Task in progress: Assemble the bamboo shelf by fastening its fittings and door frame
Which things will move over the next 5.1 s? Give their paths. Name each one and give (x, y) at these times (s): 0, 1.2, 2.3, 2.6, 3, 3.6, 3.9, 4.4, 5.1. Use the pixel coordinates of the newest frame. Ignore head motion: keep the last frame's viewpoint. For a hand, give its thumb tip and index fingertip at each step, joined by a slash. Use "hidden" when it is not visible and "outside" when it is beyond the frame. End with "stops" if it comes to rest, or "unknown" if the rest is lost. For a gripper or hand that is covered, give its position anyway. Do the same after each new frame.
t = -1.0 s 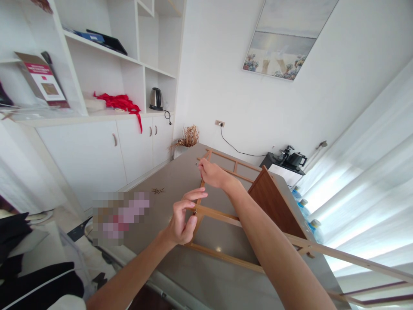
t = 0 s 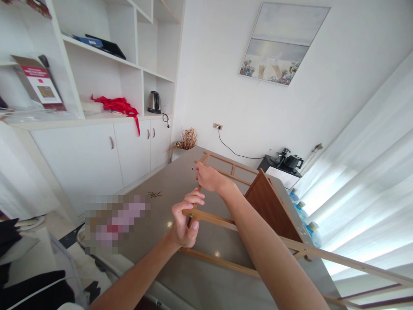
bamboo crossbar: (199, 188) (203, 179) (201, 181) stops
small metal hex key: (196, 163) (196, 229) (193, 225) stops
right hand: (192, 176)/(194, 173) (205, 233)/(200, 236) (203, 228)/(197, 231) (203, 227)/(197, 229) (203, 227)/(196, 228) (203, 227)/(195, 227) (203, 225)/(196, 229) (203, 226)/(195, 227) (203, 228)/(199, 234)

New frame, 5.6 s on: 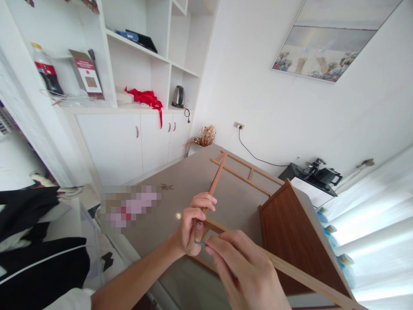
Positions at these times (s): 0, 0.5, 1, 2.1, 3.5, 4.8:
small metal hex key: (201, 243) (202, 234) stops
right hand: (217, 248)/(206, 247) (219, 242)/(205, 234) (216, 239)/(207, 236) (216, 244)/(208, 247) (221, 242)/(208, 232) (217, 239)/(210, 242)

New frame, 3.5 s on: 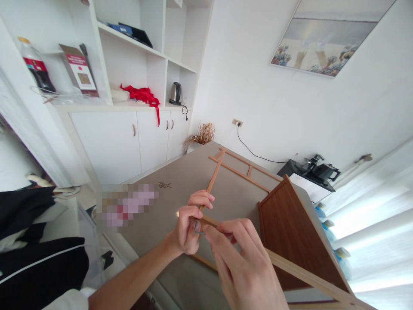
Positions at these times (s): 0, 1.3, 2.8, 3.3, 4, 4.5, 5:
small metal hex key: (199, 231) (200, 233) (218, 230) (216, 231) (198, 233) stops
right hand: (218, 240)/(205, 230) (214, 238)/(207, 240) (217, 239)/(203, 229) (217, 240)/(202, 229) (211, 242)/(199, 231) (212, 240)/(199, 234) (213, 239)/(201, 230)

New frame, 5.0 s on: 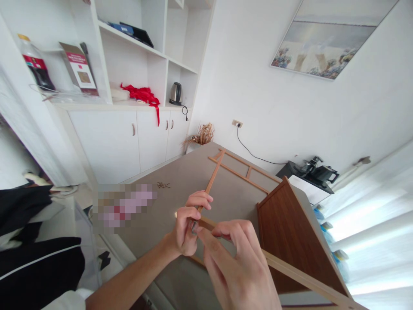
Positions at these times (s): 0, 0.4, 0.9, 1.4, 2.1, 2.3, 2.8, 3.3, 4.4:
small metal hex key: (196, 232) (196, 239) (195, 232) (195, 232) (211, 232) (211, 235) (197, 234) (196, 233) (208, 230)
right hand: (211, 241)/(199, 232) (209, 243)/(205, 254) (211, 244)/(200, 229) (211, 244)/(200, 230) (211, 241)/(198, 231) (211, 242)/(197, 229) (212, 244)/(202, 233) (212, 243)/(199, 229) (204, 236)/(204, 232)

